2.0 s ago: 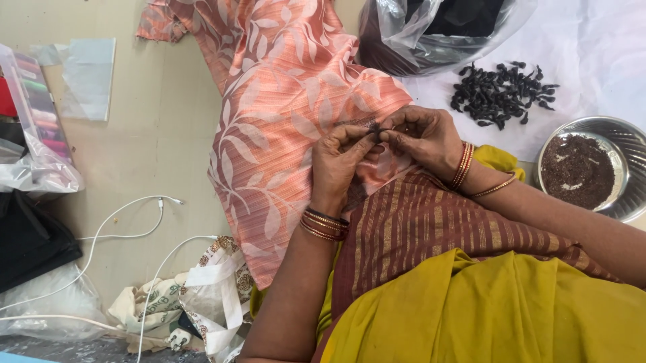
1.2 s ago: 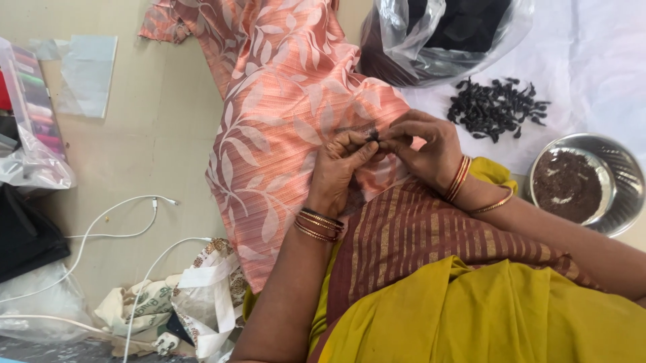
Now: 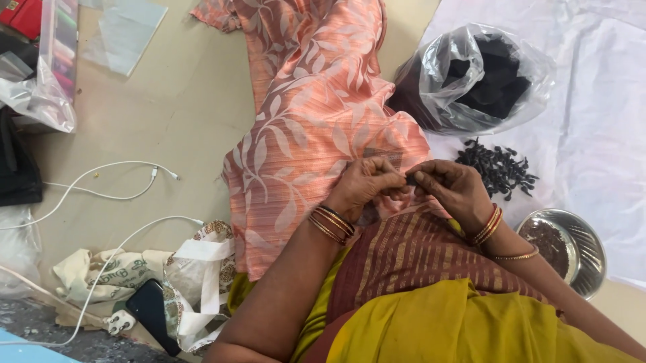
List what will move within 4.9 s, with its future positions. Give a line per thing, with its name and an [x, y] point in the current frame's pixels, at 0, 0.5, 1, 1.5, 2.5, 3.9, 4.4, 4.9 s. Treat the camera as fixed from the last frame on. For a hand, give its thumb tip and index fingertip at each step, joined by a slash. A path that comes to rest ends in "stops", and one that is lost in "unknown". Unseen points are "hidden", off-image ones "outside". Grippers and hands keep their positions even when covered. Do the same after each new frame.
left hand: [402, 177]/[400, 179] [397, 180]/[398, 183] [408, 193]/[399, 191] [401, 182]/[397, 184] [407, 185]/[405, 183] [417, 190]/[415, 187] [409, 182]/[410, 183] [409, 181]/[412, 183]
right hand: [421, 179]/[413, 174] [415, 204]/[401, 172] [418, 183]/[417, 195] [413, 195]/[412, 174] [422, 178]/[426, 192] [424, 166]/[432, 193] [429, 177]/[429, 167] [426, 192]/[420, 184]

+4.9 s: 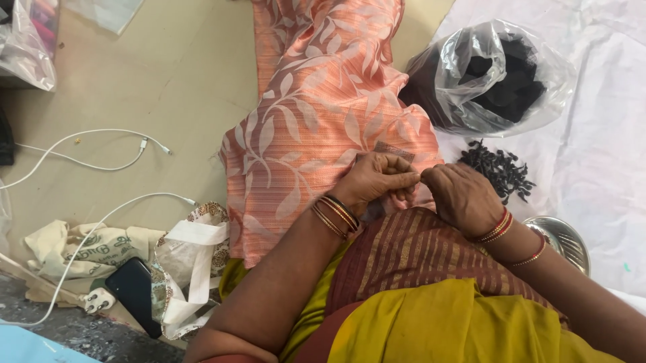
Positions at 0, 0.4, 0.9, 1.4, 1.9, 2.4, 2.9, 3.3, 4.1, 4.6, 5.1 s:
left hand: [414, 176]/[416, 179] [419, 178]/[422, 173] [416, 170]/[417, 169] [420, 177]/[423, 182] [421, 184]/[422, 182] [423, 186]/[418, 178] [418, 189]/[414, 181] [416, 179]/[415, 178] [421, 186]/[415, 184] [415, 178]/[412, 181] [417, 189]/[409, 184]
right hand: [430, 189]/[425, 180] [426, 177]/[426, 187] [420, 177]/[416, 191] [431, 182]/[425, 169] [435, 182]/[434, 170] [428, 176]/[432, 175] [426, 173]/[429, 189] [434, 191]/[429, 164] [432, 185]/[430, 198] [430, 196]/[423, 172] [417, 189]/[424, 189]

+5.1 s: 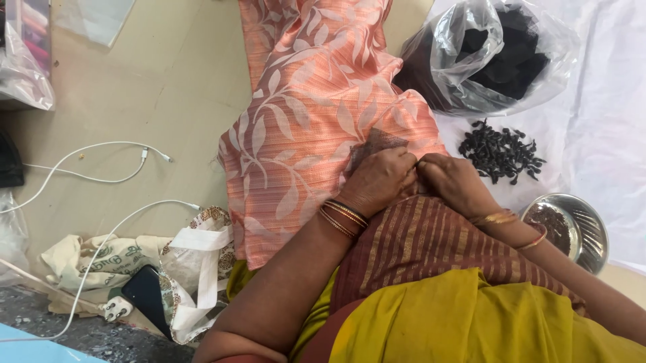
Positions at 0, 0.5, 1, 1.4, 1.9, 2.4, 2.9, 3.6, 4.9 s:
small black fabric bud: [417, 164] [414, 161] [418, 164] [419, 161] [419, 165] [430, 166] [420, 162] [427, 160] [409, 166]
left hand: [418, 172]/[409, 168] [409, 162]/[410, 169] [419, 171]/[410, 169] [415, 163]/[409, 170] [415, 165]/[413, 173] [425, 172]/[420, 167] [413, 157]/[411, 166] [425, 165]/[420, 162] [411, 174]/[412, 174]
right hand: [419, 172]/[426, 171] [421, 170]/[426, 158] [422, 161]/[427, 175] [429, 156]/[427, 179] [422, 178]/[426, 165] [439, 172]/[442, 175] [425, 166]/[430, 156] [436, 161]/[440, 178] [440, 183]/[412, 161]

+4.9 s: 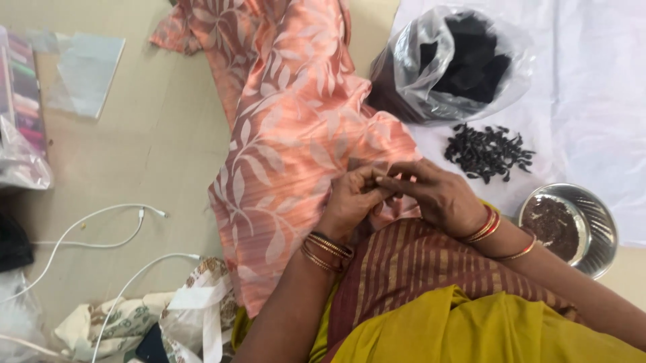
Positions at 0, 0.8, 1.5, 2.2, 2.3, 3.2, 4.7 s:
small black fabric bud: [387, 179] [401, 188] [399, 180] [399, 180] [399, 178] [392, 180] [394, 180]
left hand: [391, 187]/[392, 186] [397, 192]/[395, 190] [386, 182]/[387, 181] [397, 189]/[382, 186] [398, 188]/[384, 185] [395, 186]/[379, 187] [391, 182]/[390, 180]
right hand: [420, 192]/[386, 176] [408, 189]/[403, 202] [404, 181]/[392, 136] [405, 181]/[405, 136] [404, 180]/[407, 136] [400, 179]/[406, 136] [407, 201]/[400, 174]

